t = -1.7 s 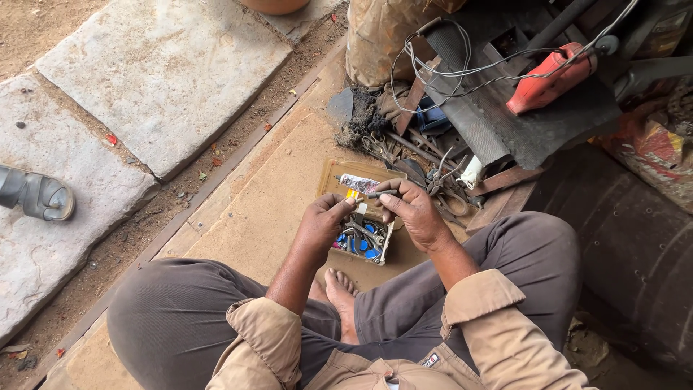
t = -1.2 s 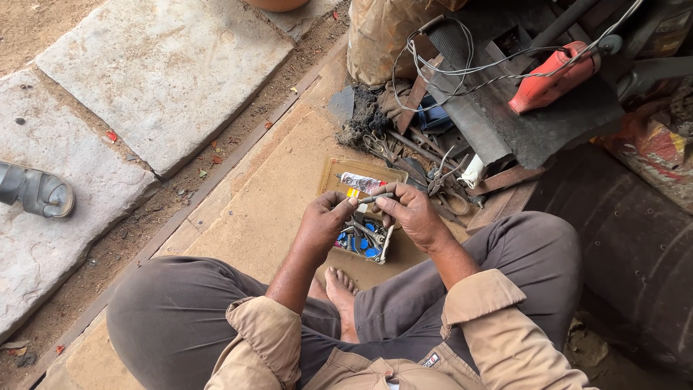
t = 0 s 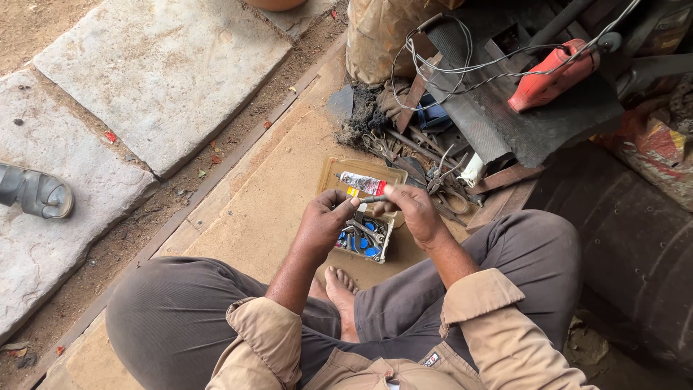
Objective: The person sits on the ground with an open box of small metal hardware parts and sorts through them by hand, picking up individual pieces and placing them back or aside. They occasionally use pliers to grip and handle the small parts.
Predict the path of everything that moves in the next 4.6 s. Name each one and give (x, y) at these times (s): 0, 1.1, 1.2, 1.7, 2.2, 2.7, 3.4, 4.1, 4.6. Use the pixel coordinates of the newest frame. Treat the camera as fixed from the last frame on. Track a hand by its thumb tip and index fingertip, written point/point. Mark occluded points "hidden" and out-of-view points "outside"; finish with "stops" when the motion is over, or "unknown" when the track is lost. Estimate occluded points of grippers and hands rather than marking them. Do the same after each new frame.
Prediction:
left hand: (356, 199)/(355, 205) (355, 200)/(354, 205) (355, 200)/(355, 205) (356, 200)/(355, 206) (357, 200)/(356, 206) (355, 199)/(356, 202) (337, 183)/(350, 209) (346, 192)/(350, 213) (345, 191)/(348, 212)
right hand: (389, 189)/(385, 206) (387, 191)/(381, 206) (386, 188)/(379, 208) (385, 192)/(381, 206) (386, 190)/(382, 207) (381, 193)/(381, 209) (386, 187)/(382, 204) (370, 203)/(369, 196) (374, 201)/(370, 199)

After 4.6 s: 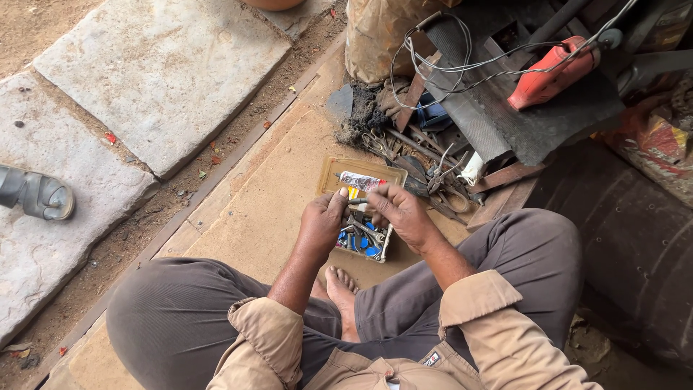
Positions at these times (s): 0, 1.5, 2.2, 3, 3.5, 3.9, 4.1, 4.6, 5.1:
open plastic parts box with hinged lid: (361, 212) (361, 212) (361, 212) (361, 212) (361, 212) (361, 212) (361, 212) (361, 196) (363, 197)
dark metal valve stem: (360, 202) hidden hidden (249, 177) (240, 173) (258, 175) (269, 171) (287, 173) (286, 172)
small metal valve pin: hidden hidden (330, 187) (276, 162) (266, 157) (282, 158) (291, 157) (306, 163) (303, 163)
left hand: (344, 190)/(348, 212) (342, 194)/(345, 208) (322, 178)/(330, 196) (273, 165)/(272, 168) (262, 162)/(262, 162) (277, 163)/(276, 167) (286, 161)/(285, 166) (301, 166)/(295, 171) (299, 166)/(295, 170)
right hand: (374, 201)/(370, 198) (372, 206)/(369, 198) (378, 194)/(379, 191) (398, 172)/(396, 172) (384, 201)/(384, 197) (365, 228)/(363, 218) (359, 222)/(353, 210) (360, 239)/(344, 232) (379, 219)/(371, 213)

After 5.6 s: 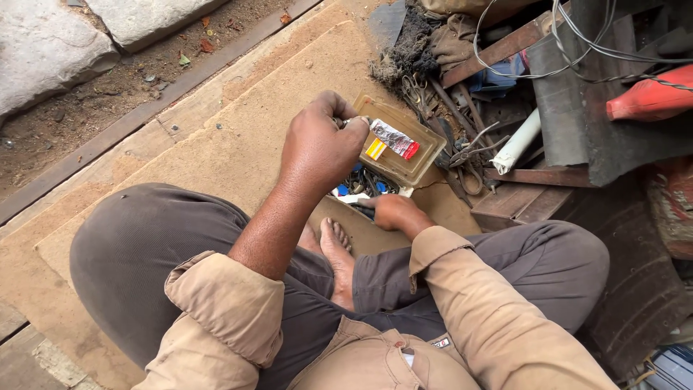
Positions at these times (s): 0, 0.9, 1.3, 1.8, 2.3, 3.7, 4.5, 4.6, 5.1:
small metal valve pin: (365, 118) (360, 118) (360, 118) (357, 115) (357, 116) (358, 118) (357, 120) (360, 120) (389, 145)
left hand: (360, 122)/(349, 122) (356, 122)/(348, 122) (355, 121)/(347, 118) (354, 120)/(345, 118) (354, 120)/(347, 117) (356, 123)/(348, 121) (356, 125)/(346, 122) (360, 121)/(348, 122) (384, 148)/(383, 146)
right hand: (381, 218)/(359, 202) (378, 220)/(363, 202) (369, 198)/(354, 184) (382, 215)/(385, 214) (354, 189)/(357, 173) (352, 179)/(354, 174) (345, 181)/(349, 175) (352, 185)/(353, 179) (442, 187)/(435, 167)

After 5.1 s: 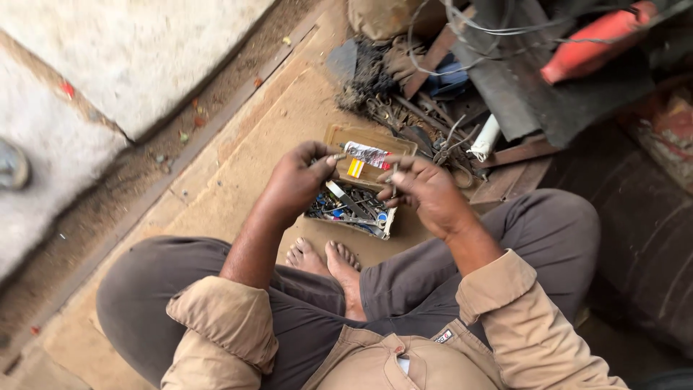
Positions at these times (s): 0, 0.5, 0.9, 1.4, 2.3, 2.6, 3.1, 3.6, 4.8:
small metal valve pin: (340, 156) (363, 182) (364, 182) (364, 187) (353, 179) (352, 170) hidden hidden (374, 180)
small metal valve fitting: (387, 175) (381, 184) (375, 185) (374, 187) (381, 177) hidden hidden hidden (385, 177)
left hand: (334, 159)/(336, 158) (359, 179)/(358, 189) (359, 177)/(362, 191) (362, 188)/(357, 187) (352, 167)/(354, 189) (343, 163)/(351, 179) (352, 184)/(357, 190) (373, 183)/(367, 204) (365, 181)/(369, 193)
right hand: (397, 175)/(388, 162) (384, 189)/(380, 167) (376, 195)/(372, 173) (379, 190)/(373, 162) (385, 184)/(379, 175) (367, 196)/(368, 190) (373, 198)/(367, 189) (383, 184)/(374, 181) (388, 184)/(387, 167)

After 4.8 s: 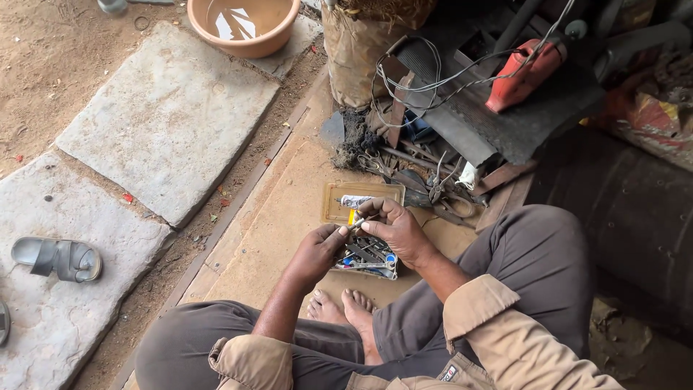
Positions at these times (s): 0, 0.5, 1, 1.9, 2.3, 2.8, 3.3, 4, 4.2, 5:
right hand: (364, 226)/(361, 211) (365, 226)/(360, 213) (365, 228)/(357, 214) (365, 229)/(359, 219) stops

